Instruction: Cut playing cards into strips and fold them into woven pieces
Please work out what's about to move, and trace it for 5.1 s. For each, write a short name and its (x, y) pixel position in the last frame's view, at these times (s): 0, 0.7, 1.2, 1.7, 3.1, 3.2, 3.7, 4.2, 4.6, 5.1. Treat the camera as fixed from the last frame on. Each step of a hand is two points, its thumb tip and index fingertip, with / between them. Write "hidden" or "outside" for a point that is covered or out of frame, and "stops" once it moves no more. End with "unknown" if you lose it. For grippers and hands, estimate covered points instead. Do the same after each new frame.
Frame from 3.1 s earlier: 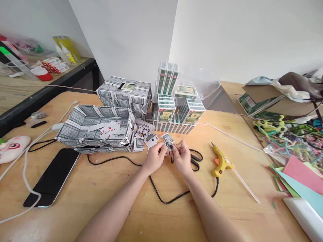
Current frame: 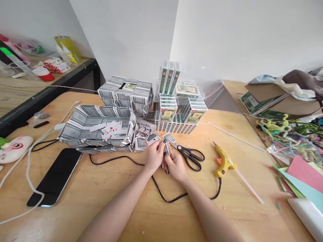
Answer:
left hand: (165, 142)/(167, 146) (167, 143)/(171, 146) (165, 142)/(170, 145) (165, 141)/(170, 145) (164, 141)/(167, 144) (164, 140)/(167, 143) (164, 147)/(161, 154) (165, 150)/(160, 156) (163, 147)/(160, 155) (166, 153)/(165, 148)
right hand: (164, 155)/(164, 161) (163, 153)/(164, 161) (162, 158)/(161, 166) (167, 151)/(161, 159) (162, 154)/(156, 161) (162, 153)/(159, 164) (174, 147)/(173, 153) (172, 148)/(171, 152) (170, 153)/(170, 147) (168, 157)/(167, 153)

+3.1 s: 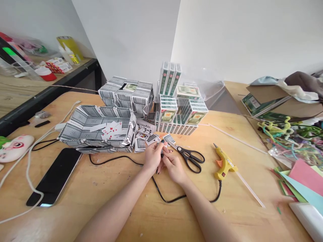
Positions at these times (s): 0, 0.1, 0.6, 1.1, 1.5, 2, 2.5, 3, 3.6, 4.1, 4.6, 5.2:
folded playing card strip: (165, 146) (164, 146) (168, 149) (168, 152) (167, 150) (163, 153) (166, 153) (167, 151) (162, 143) (156, 141) (151, 138) (150, 137)
black-handled scissors: (186, 155) (186, 155) (186, 155) (186, 155) (186, 155) (186, 155) (186, 155) (186, 155) (184, 153) (181, 162) (171, 158) (169, 167)
left hand: (164, 143)/(167, 145) (164, 142)/(167, 144) (164, 149)/(161, 155) (165, 152)/(159, 158) (163, 148)/(159, 156) (166, 154)/(165, 150) (164, 150)/(166, 145) (165, 152)/(164, 154) (163, 149)/(160, 150) (154, 143)/(153, 149) (150, 141)/(150, 145) (149, 140)/(149, 143)
right hand: (162, 155)/(156, 163) (162, 155)/(159, 165) (174, 148)/(173, 154) (172, 149)/(171, 154) (170, 155)/(170, 148) (168, 158)/(167, 154) (172, 156)/(168, 157) (175, 154)/(172, 151) (191, 165)/(190, 152) (184, 162)/(184, 153) (180, 171)/(173, 147) (180, 179)/(163, 168)

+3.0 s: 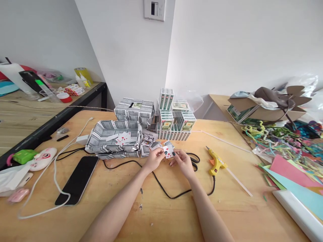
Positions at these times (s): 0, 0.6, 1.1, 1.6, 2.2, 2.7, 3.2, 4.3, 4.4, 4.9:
folded playing card strip: (168, 152) (164, 147) (159, 145) (155, 143) (154, 142) (158, 145) stops
black-handled scissors: (190, 158) (182, 155) (181, 161) (172, 157) (170, 164) (170, 163) stops
left hand: (167, 153)/(166, 155) (165, 151)/(163, 152) (157, 146)/(157, 152) (154, 145)/(154, 149) (153, 145)/(154, 148) (158, 147)/(157, 152) stops
right hand: (175, 154)/(173, 152) (189, 164)/(187, 154) (182, 159)/(182, 153) (179, 164)/(173, 149) (179, 169)/(167, 165) (172, 165)/(167, 166) (173, 164)/(166, 165) (170, 165)/(165, 164) (170, 165)/(166, 166) (169, 165)/(167, 169)

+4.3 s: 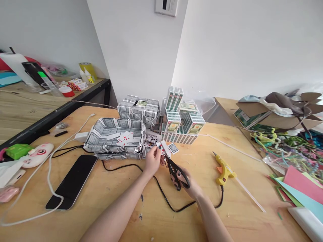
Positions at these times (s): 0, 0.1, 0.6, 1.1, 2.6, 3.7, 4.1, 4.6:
black-handled scissors: (174, 169) (174, 169) (173, 169) (173, 169) (173, 169) (173, 169) (185, 166) (187, 160)
left hand: (162, 149)/(161, 155) (161, 149)/(160, 155) (162, 149)/(160, 155) (162, 149)/(160, 154) (159, 149)/(160, 153) (159, 147)/(162, 147) (158, 147)/(160, 147) (164, 150)/(164, 154)
right hand: (176, 172)/(169, 170) (176, 172)/(170, 172) (175, 171)/(172, 175) (174, 171)/(170, 174) (171, 174)/(173, 179) (173, 172)/(166, 170) (190, 165)/(177, 165) (189, 168)/(189, 157)

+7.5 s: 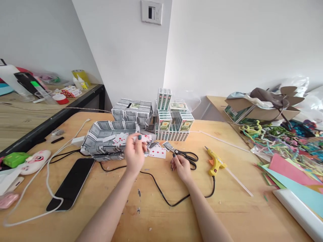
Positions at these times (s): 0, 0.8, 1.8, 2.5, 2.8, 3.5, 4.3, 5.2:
black-handled scissors: (184, 155) (184, 155) (184, 155) (184, 155) (184, 155) (184, 155) (192, 158) (195, 159)
left hand: (140, 139)/(141, 137) (158, 161)/(166, 155) (167, 153)/(168, 147) (166, 151)/(169, 146) (166, 155)/(171, 147) (167, 154)/(172, 148) (163, 153)/(171, 143) (166, 154)/(170, 149)
right hand: (175, 156)/(173, 164) (177, 154)/(174, 162) (178, 156)/(175, 152) (178, 156)/(174, 153) (179, 156)/(175, 153) (179, 156)/(176, 152) (181, 155)/(177, 154) (183, 155)/(181, 153)

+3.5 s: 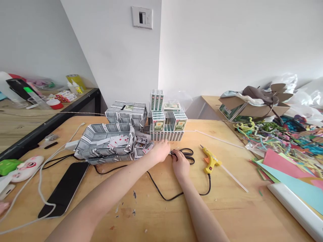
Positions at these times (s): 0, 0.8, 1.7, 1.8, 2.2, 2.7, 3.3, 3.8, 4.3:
black-handled scissors: (184, 154) (188, 157) (191, 158) stops
red diamonds playing card piece: hidden hidden (149, 150) (149, 150) (149, 149) (150, 148) (157, 150) (160, 149) (158, 148)
left hand: (163, 154)/(168, 148) (158, 154)/(167, 143) (161, 155)/(166, 149) (160, 158)/(166, 150) (159, 155)/(166, 149) (163, 155)/(165, 155) (155, 150)/(157, 145) (161, 154)/(160, 145) (158, 154)/(157, 144)
right hand: (175, 156)/(172, 152) (177, 154)/(173, 153) (179, 154)/(177, 153) (179, 154)/(177, 153) (179, 154)/(177, 153) (179, 154)/(177, 153) (174, 154)/(173, 152) (165, 149)/(163, 148) (162, 153)/(162, 145)

